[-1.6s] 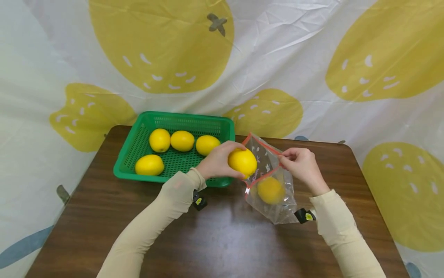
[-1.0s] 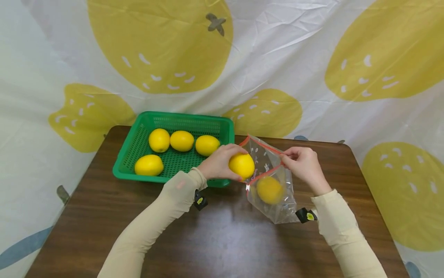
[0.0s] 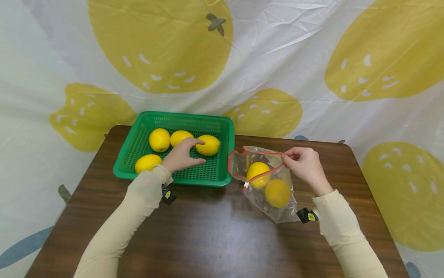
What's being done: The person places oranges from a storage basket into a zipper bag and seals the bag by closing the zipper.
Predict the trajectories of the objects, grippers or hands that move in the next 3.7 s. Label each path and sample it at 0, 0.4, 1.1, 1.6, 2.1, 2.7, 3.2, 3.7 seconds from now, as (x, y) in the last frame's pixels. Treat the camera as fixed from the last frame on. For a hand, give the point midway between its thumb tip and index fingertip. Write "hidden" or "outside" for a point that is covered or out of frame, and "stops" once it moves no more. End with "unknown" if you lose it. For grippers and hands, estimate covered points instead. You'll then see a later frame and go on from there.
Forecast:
yellow lemon-like citrus: (148, 164) (148, 164) (151, 165) (152, 164) (153, 165) (154, 164) (157, 158) (164, 155)
left hand: (209, 151) (171, 150) (161, 158) (161, 161) (163, 161) (163, 160) (166, 155) (172, 153)

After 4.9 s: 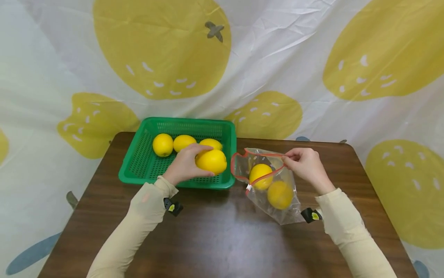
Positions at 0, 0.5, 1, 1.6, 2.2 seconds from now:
yellow lemon-like citrus: (212, 162) (235, 162) (248, 167) (250, 169) (272, 167)
left hand: (218, 160) (239, 160) (252, 165) (254, 165) (241, 159)

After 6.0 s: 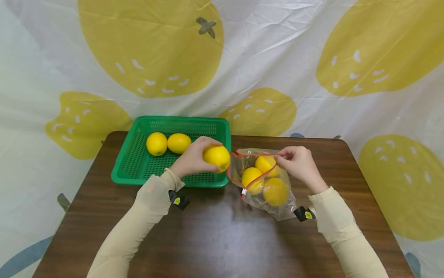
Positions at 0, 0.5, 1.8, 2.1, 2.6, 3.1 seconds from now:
yellow lemon-like citrus: (216, 158) (229, 166) (240, 170) (244, 173) (252, 190) (252, 190)
left hand: (224, 156) (236, 163) (247, 169) (246, 165) (232, 157) (194, 139)

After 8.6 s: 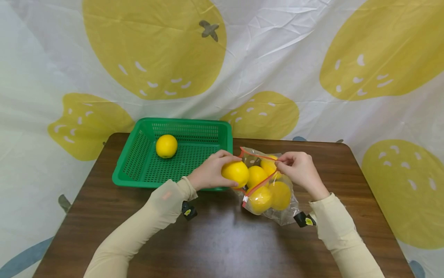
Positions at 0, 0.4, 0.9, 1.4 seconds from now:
yellow lemon-like citrus: (235, 174) (236, 174) (240, 174) (246, 176)
left hand: (242, 171) (243, 171) (245, 169) (230, 153)

